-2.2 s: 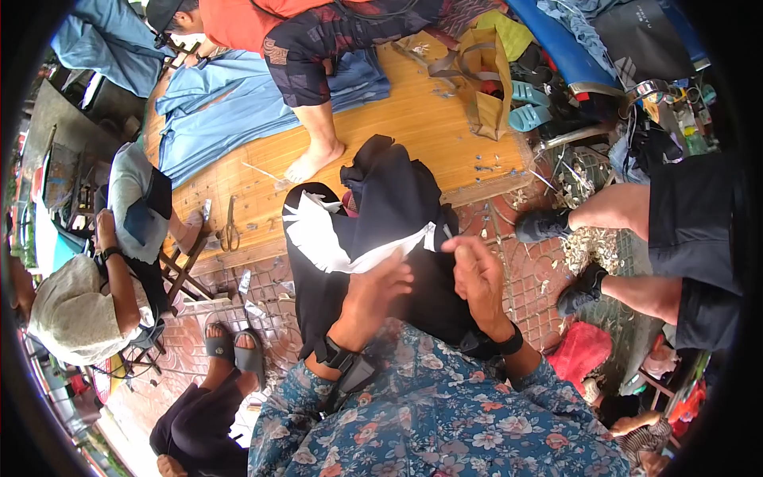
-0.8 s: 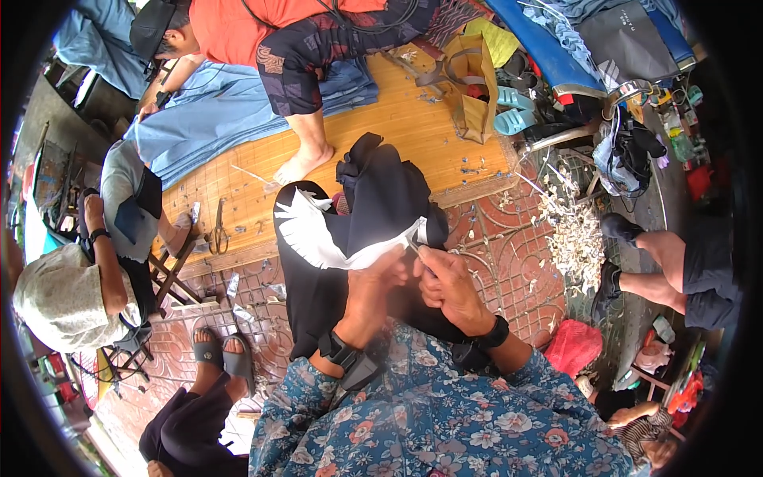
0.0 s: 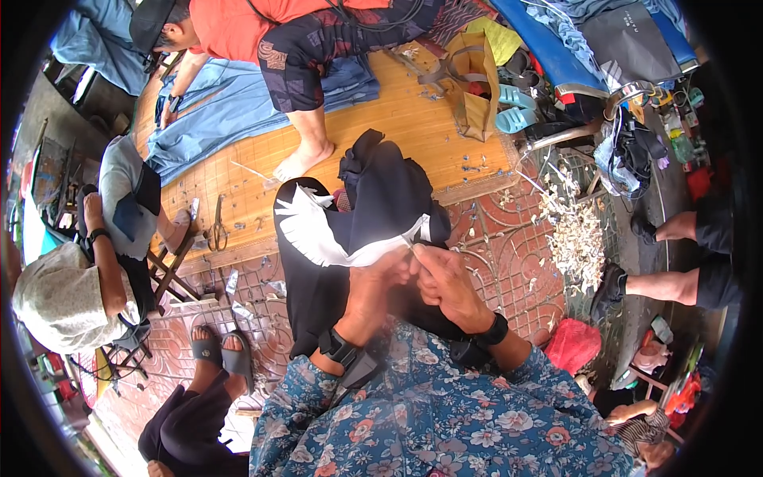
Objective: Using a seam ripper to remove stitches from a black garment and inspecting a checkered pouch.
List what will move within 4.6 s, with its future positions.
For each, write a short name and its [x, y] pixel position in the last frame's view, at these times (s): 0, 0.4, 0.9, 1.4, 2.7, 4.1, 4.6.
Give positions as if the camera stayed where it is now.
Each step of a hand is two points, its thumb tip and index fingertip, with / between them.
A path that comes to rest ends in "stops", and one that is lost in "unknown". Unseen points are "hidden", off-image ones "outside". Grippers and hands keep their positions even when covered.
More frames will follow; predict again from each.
black garment with white fringed trim: [381, 206] [383, 207] [383, 207] [374, 210] [359, 214] [386, 210] [390, 217]
purple-handled thread snips: [415, 248] [417, 250] [417, 249] [429, 263] hidden [418, 265] [415, 263]
left hand: [400, 250]/[402, 250] [401, 253]/[403, 251] [403, 253]/[405, 251] [409, 251]/[410, 253] [365, 247]/[367, 253] [387, 262]/[391, 260] [399, 260]/[405, 266]
right hand: [423, 247]/[419, 273] [430, 248]/[424, 275] [429, 249]/[424, 274] [432, 250]/[430, 272] [398, 249]/[395, 275] [431, 265]/[425, 290] [428, 263]/[421, 288]

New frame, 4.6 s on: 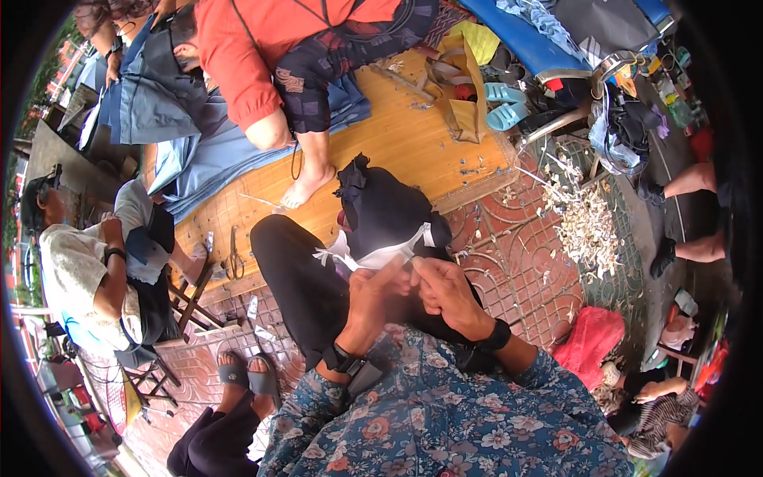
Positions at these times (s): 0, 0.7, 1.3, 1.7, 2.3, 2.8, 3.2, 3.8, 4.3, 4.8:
purple-handled thread snips: [411, 261] [409, 256] [414, 258] [412, 256] [417, 256] [403, 253] [400, 250] [403, 254] stops
right hand: [423, 260]/[421, 285] [421, 255]/[421, 279] [422, 255]/[422, 277] [418, 249]/[423, 271] [417, 243]/[421, 266] [414, 253]/[412, 278] [410, 251]/[410, 278] [411, 255]/[413, 278] stops

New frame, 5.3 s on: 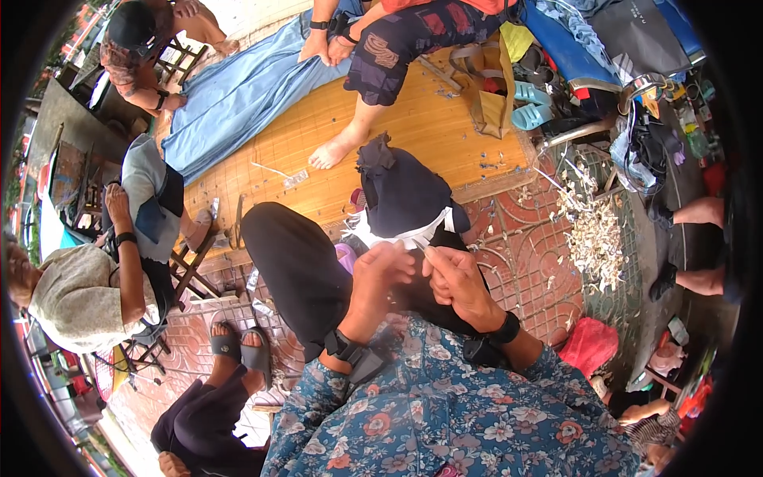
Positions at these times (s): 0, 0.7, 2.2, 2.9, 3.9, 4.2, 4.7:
purple-handled thread snips: [423, 249] [426, 256] [428, 255] [430, 254] [427, 253] [426, 253] [437, 264]
left hand: [400, 247]/[406, 253] [411, 257]/[410, 262] [411, 254]/[414, 258] [412, 257]/[415, 261] [393, 253]/[405, 260] [397, 253]/[408, 262] [403, 258]/[406, 257]

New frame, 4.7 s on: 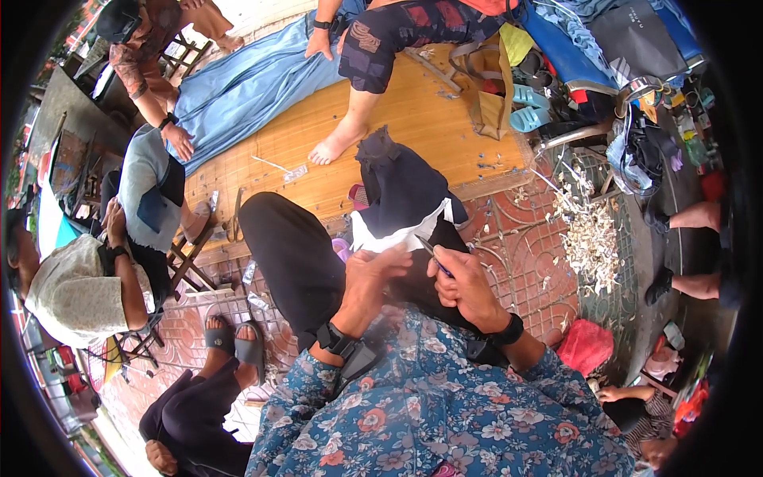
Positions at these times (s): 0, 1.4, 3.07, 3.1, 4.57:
purple-handled thread snips: [434, 255] [430, 263] [423, 248] [423, 248] [452, 249]
left hand: [401, 249]/[404, 249] [398, 249]/[398, 245] [406, 254]/[412, 250] [406, 253]/[411, 250] [429, 244]/[425, 240]
right hand: [444, 247]/[438, 274] [439, 255]/[436, 281] [433, 250]/[433, 275] [434, 251]/[433, 276] [449, 228]/[449, 250]

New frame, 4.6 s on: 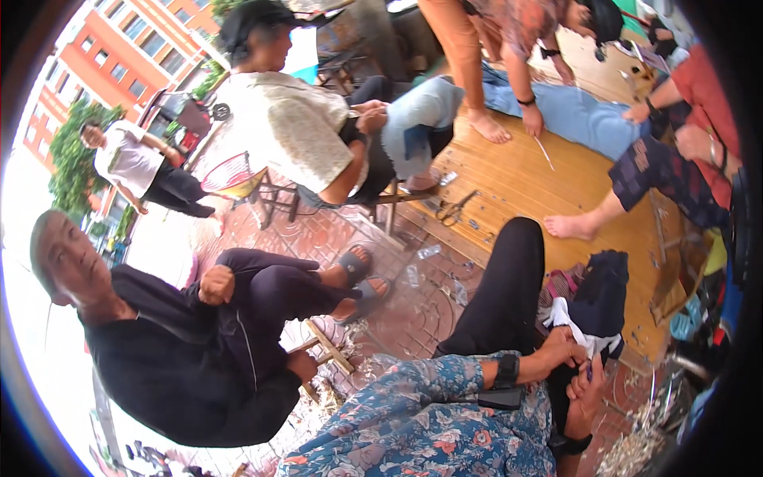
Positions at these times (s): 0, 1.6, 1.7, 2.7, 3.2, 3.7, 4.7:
black garment with white fringed trim: [594, 308] [607, 283] [607, 282] [618, 299] [692, 245] [543, 208] [561, 226]
purple-handled thread snips: [590, 371] [641, 321] [644, 319] [643, 301] [717, 225] [621, 278] [630, 283]
checkered zip pouch with pink trim: [560, 286] [560, 286] [560, 286] [560, 286] [560, 286] [560, 286] [616, 267]
left hand: [585, 355]/[584, 350] [595, 295]/[598, 298] [599, 298]/[602, 299] [573, 317]/[578, 317] [594, 313]/[597, 268] [529, 196]/[530, 192] [541, 227]/[542, 225]
right hand: [601, 355]/[588, 369] [628, 322]/[627, 328] [632, 323]/[631, 328] [636, 306]/[626, 313] [707, 240]/[699, 244] [610, 281]/[610, 290] [622, 286]/[622, 299]

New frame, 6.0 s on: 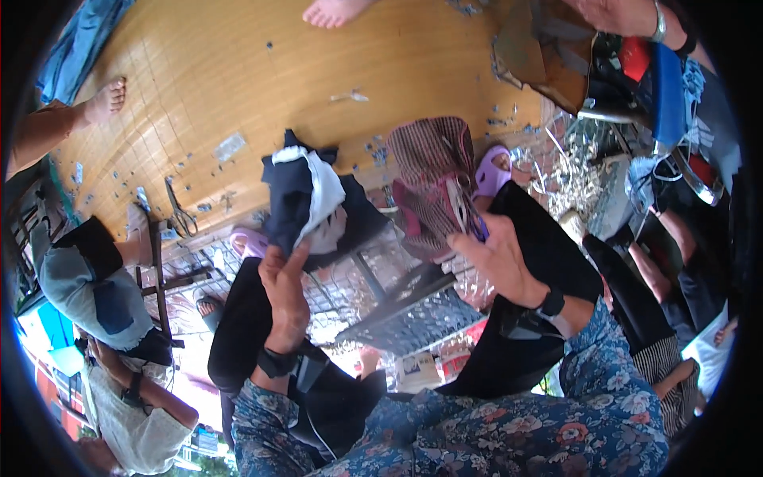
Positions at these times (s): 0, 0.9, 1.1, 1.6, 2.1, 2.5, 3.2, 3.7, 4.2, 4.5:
black garment with white fringed trim: [303, 197] [242, 250] [217, 279] [181, 372] hidden hidden hidden hidden hidden hidden
purple-handled thread snips: [479, 227] [478, 225] [495, 265] [511, 360] [579, 361] [621, 339] [690, 392] hidden hidden hidden
checkered zip pouch with pink trim: [434, 185] [438, 189] [459, 213] [473, 320] [593, 311] [628, 309] [694, 370] hidden hidden hidden
left hand: [307, 246]/[304, 233] [197, 305]/[208, 281] [194, 345]/[195, 324] [206, 426]/[195, 399] unknown
right hand: [458, 237]/[460, 238] [461, 234]/[464, 233] [473, 277]/[480, 277] [497, 374]/[497, 359] [570, 388]/[555, 372] [620, 355]/[613, 333] [689, 403]/[678, 407] unknown

